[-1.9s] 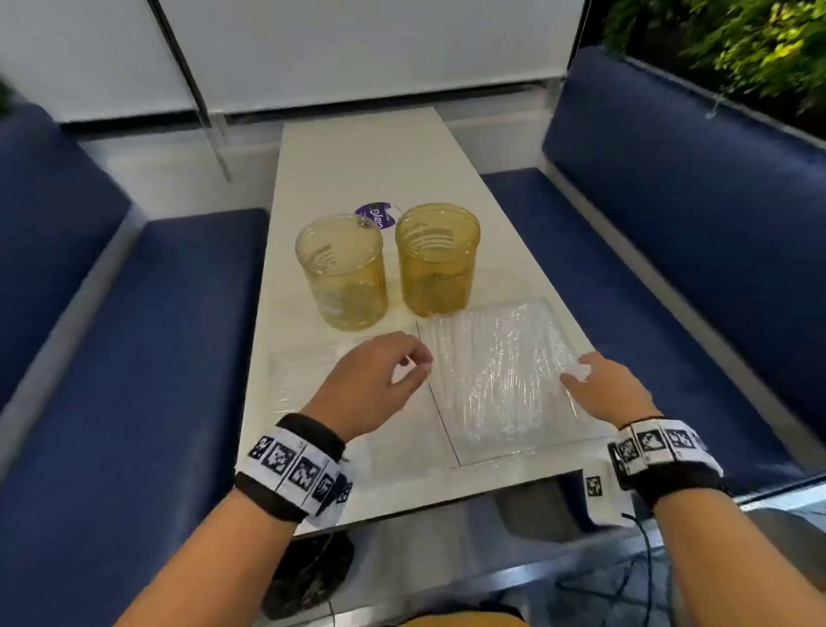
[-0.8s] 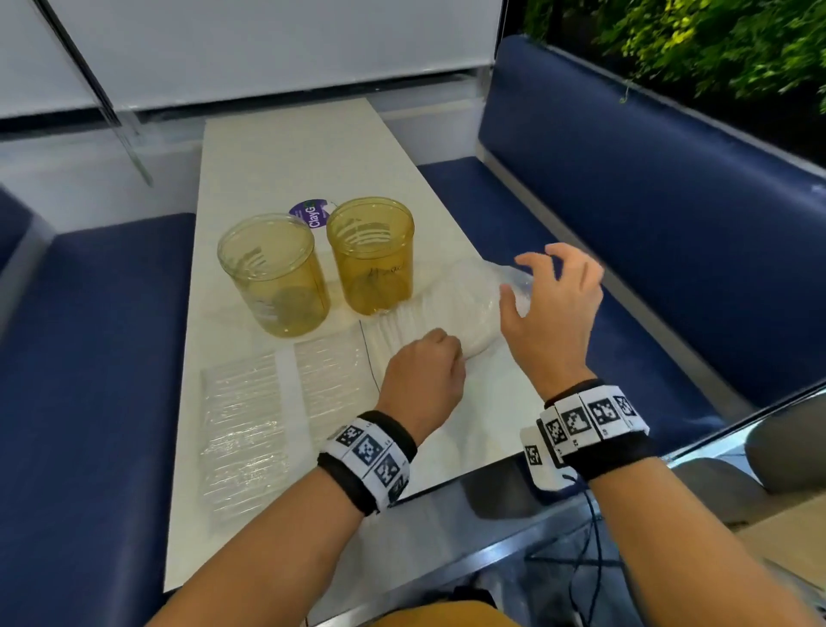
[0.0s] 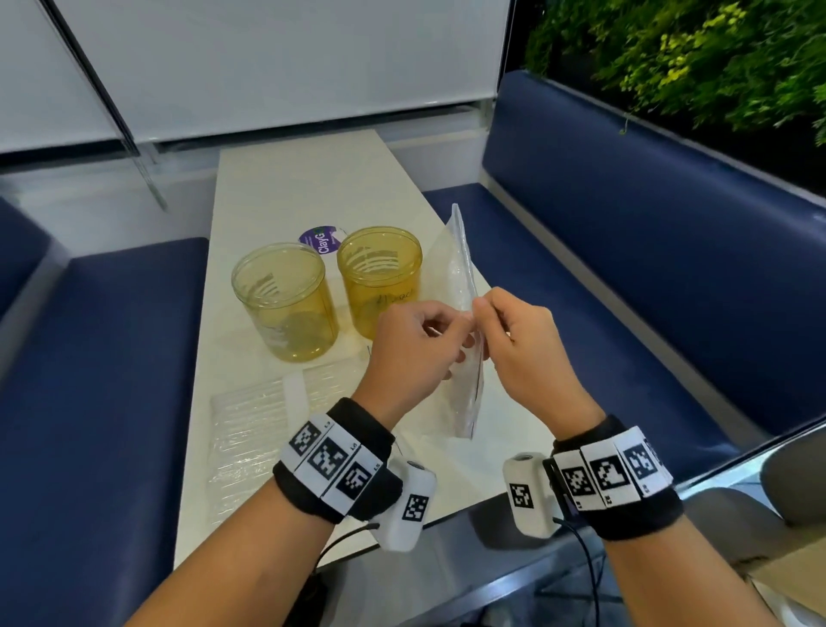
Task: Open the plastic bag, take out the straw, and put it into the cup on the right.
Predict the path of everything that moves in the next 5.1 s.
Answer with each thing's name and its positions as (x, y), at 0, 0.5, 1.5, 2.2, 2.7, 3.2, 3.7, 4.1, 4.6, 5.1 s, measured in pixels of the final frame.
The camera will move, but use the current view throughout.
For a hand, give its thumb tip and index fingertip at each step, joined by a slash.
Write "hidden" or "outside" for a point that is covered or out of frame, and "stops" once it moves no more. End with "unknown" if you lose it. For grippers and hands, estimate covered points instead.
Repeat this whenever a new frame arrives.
clear zip plastic bag: (458, 317) (448, 344) (453, 327) (436, 344) (443, 352) (447, 369) (404, 365) (386, 366) (405, 349) (409, 362)
bunch of wrapped straws: hidden hidden hidden hidden (399, 295) (378, 277) (412, 91) (386, 208) (378, 246) (378, 246)
left hand: (468, 312)/(473, 331) (431, 322)/(420, 336) (398, 323)/(404, 275) (365, 317)/(386, 293) (444, 343)/(413, 287) (405, 295)/(409, 276) (382, 352)/(351, 312) (319, 342)/(328, 303) (334, 320)/(360, 274) (345, 320)/(381, 274)
right hand: (479, 300)/(480, 334) (481, 306)/(504, 338) (524, 274)/(519, 263) (421, 358)/(397, 349) (405, 274)/(405, 279) (354, 282)/(384, 266) (408, 38)/(422, 94) (369, 191)/(386, 198) (388, 217)/(400, 171) (406, 357)/(364, 341)

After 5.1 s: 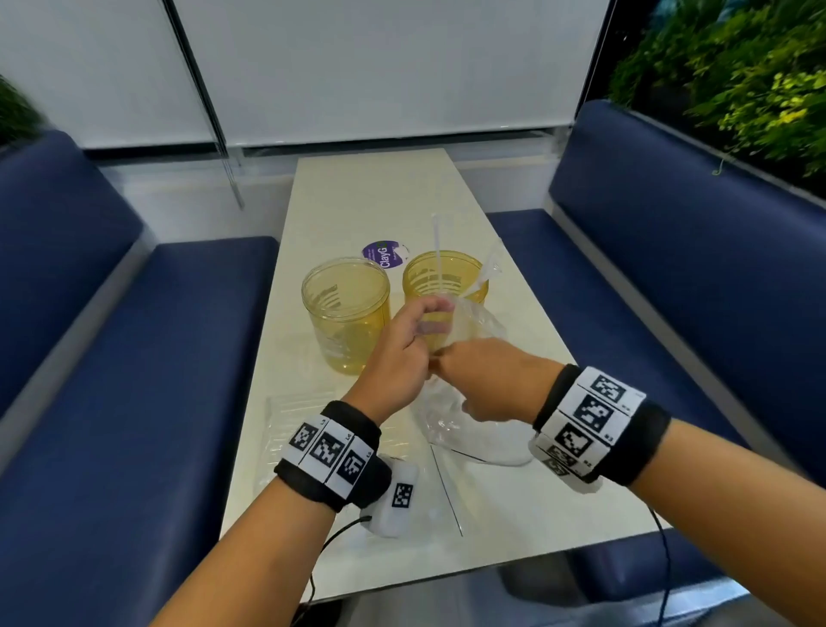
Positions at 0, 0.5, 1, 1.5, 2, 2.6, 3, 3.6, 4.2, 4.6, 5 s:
clear zip plastic bag: (471, 401) (473, 403) (480, 414) (474, 441) (458, 439) (443, 434) (440, 438) (439, 432) (487, 426) (474, 411) (471, 414)
bunch of wrapped straws: hidden hidden (459, 342) (436, 319) (413, 313) (428, 213) (455, 216) (444, 280) stops
left hand: (411, 347)/(453, 306) (427, 349)/(458, 320) (495, 372)/(465, 308) (467, 324)/(466, 323) (438, 313)/(440, 293) (444, 379)/(419, 348) (389, 377)/(401, 359) (407, 358)/(432, 333) (444, 353)/(488, 321) (432, 349)/(472, 338) (437, 383)/(466, 326)
right hand: (467, 393)/(425, 370) (467, 387)/(435, 365) (459, 291)/(453, 300) (402, 260)/(394, 234) (375, 313)/(411, 270) (412, 145)/(433, 192) (449, 174)/(462, 200) (431, 264)/(457, 219) (481, 397)/(455, 384) (458, 427)/(434, 402) (469, 364)/(444, 343)

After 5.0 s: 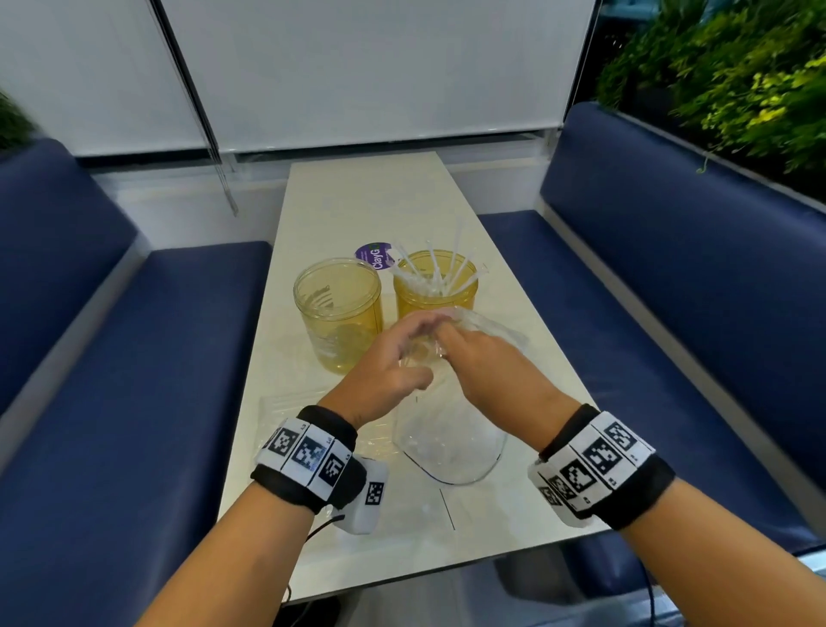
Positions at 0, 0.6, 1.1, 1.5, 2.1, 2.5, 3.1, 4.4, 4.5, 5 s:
clear zip plastic bag: (458, 407) (455, 420) (433, 428) (437, 414) (440, 411) (468, 414) (469, 400) (443, 427) (441, 428) (440, 420)
bunch of wrapped straws: hidden (417, 308) (413, 252) (449, 195) (435, 275) (435, 275) (435, 275) hidden hidden hidden
bunch of wrapped straws: hidden hidden hidden hidden hidden hidden hidden (415, 319) (412, 317) (461, 152)
left hand: (425, 377)/(453, 321) (445, 325)/(461, 310) (457, 344)/(446, 343) (402, 368)/(424, 348) (399, 359)/(433, 325) (432, 327)/(463, 308) (423, 324)/(455, 311) (436, 327)/(440, 309) (435, 332)/(442, 323) (431, 362)/(422, 359)
right hand: (456, 358)/(431, 339) (384, 298)/(410, 298) (384, 207)/(413, 246) (431, 150)/(455, 175) (419, 262)/(451, 223) (444, 300)/(462, 332) (434, 398)/(423, 381) (369, 299)/(408, 273) (379, 297)/(419, 310) (462, 89)/(474, 146)

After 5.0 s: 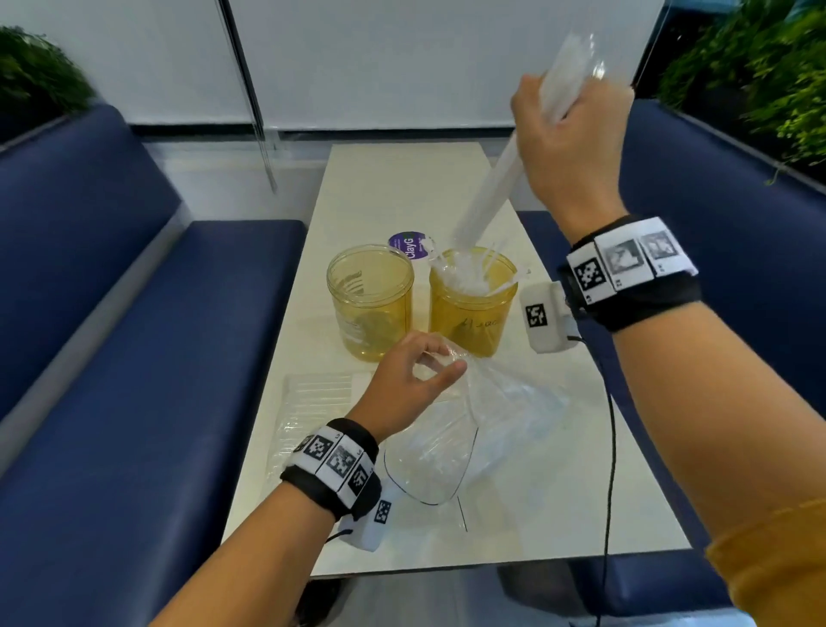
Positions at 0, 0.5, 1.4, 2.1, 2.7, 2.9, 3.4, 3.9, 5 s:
clear zip plastic bag: (465, 420) (462, 415) (474, 400) (508, 397) (496, 394) (505, 413) (481, 420) (479, 420) (478, 404)
bunch of wrapped straws: (523, 145) (480, 252) (475, 270) (475, 270) (475, 270) (475, 270) hidden hidden hidden
bunch of wrapped straws: hidden hidden hidden hidden hidden (482, 345) (476, 287) (469, 295) (496, 174)
left hand: (461, 361)/(451, 356) (426, 361)/(455, 342) (441, 349)/(463, 310) (473, 322)/(502, 300) (465, 320)/(490, 306) (476, 309)/(493, 307) (507, 344)/(493, 319) (497, 325)/(484, 348) (452, 332)/(459, 348)
right hand: (529, 76)/(534, 139) (468, 233)/(493, 242) (481, 205)/(483, 212) (486, 419)/(457, 382) (459, 384)/(456, 371) (468, 342)/(465, 326) (457, 250)/(459, 254) (427, 194)/(430, 224) (481, 139)/(501, 174)

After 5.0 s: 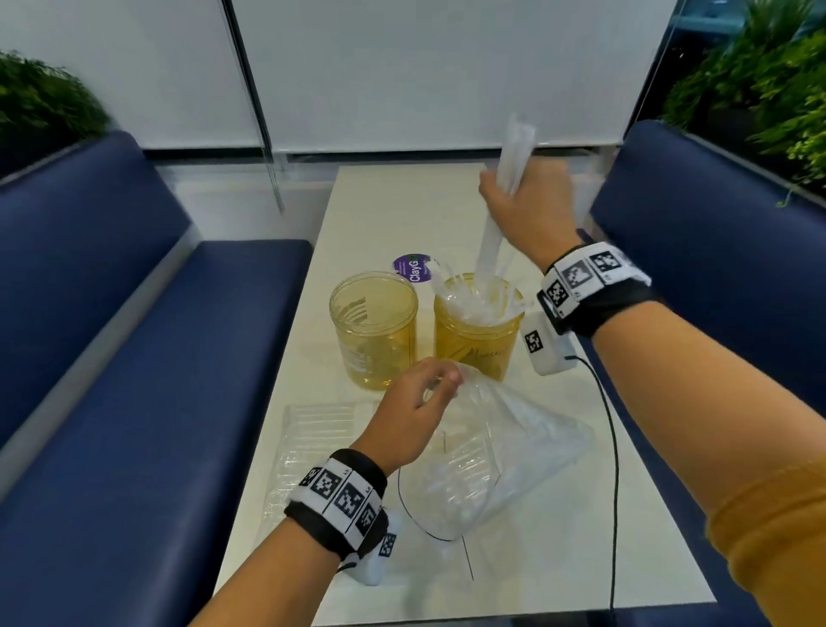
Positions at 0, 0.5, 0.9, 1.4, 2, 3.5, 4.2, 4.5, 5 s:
clear zip plastic bag: (484, 446) (483, 447) (494, 445) (511, 464) (520, 425) (498, 446) (489, 447) (516, 446) (497, 440)
bunch of wrapped straws: (501, 213) (480, 272) (484, 303) (484, 303) (484, 303) hidden hidden hidden hidden
bunch of wrapped straws: hidden hidden hidden hidden hidden (485, 356) (490, 307) (564, 163) (501, 245)
left hand: (457, 370)/(464, 384) (452, 371)/(469, 372) (449, 382)/(483, 352) (471, 360)/(510, 339) (477, 356)/(508, 342) (503, 360)/(500, 356) (515, 364)/(499, 355) (497, 386)/(478, 380) (490, 386)/(473, 373)
right hand: (485, 171)/(506, 206) (455, 248)/(481, 223) (457, 274)/(458, 261) (485, 378)/(503, 405) (496, 458)/(470, 431) (441, 301)/(441, 304) (452, 242)/(455, 271) (565, 19)/(551, 68) (479, 198)/(479, 222)

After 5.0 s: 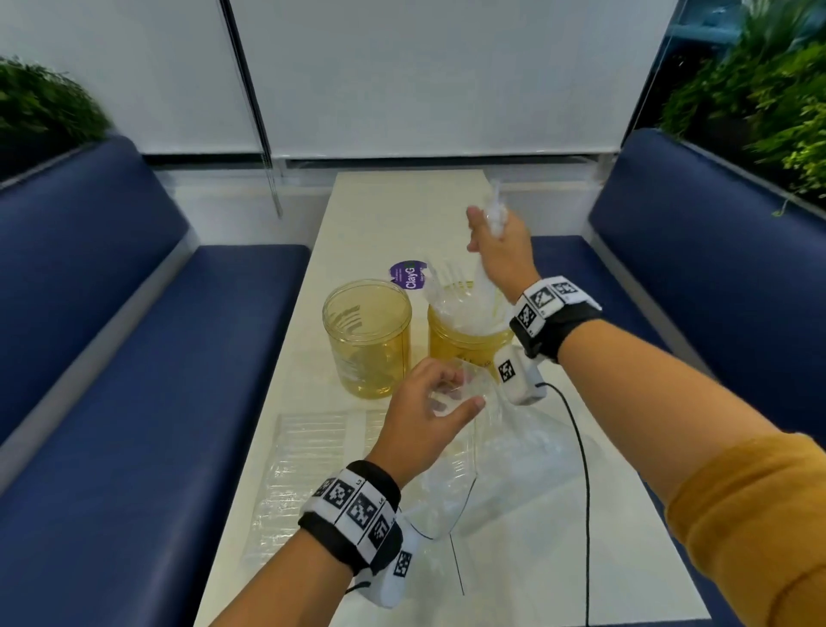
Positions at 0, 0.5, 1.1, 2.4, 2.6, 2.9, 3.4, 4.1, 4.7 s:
clear zip plastic bag: (488, 452) (491, 450) (494, 439) (497, 442) (491, 460) (488, 470) (482, 478) (474, 481) (474, 467)
bunch of wrapped straws: (490, 256) (468, 304) (468, 304) hidden hidden hidden hidden hidden hidden
bunch of wrapped straws: hidden hidden hidden (467, 464) (495, 408) (494, 360) (463, 345) (441, 343) (532, 131)
left hand: (480, 397)/(464, 384) (477, 395)/(463, 379) (457, 377)/(496, 343) (460, 363)/(480, 358) (448, 351)/(478, 359) (515, 442)/(490, 360) (492, 381)/(476, 381) (483, 359)/(470, 328) (464, 425)/(450, 402)
right hand: (471, 207)/(471, 231) (470, 231)/(468, 200) (486, 261)/(509, 294) (470, 475)/(465, 462) (462, 422)/(460, 421) (470, 317)/(471, 336) (420, 269)/(481, 167) (388, 360)/(422, 319) (497, 86)/(512, 90)

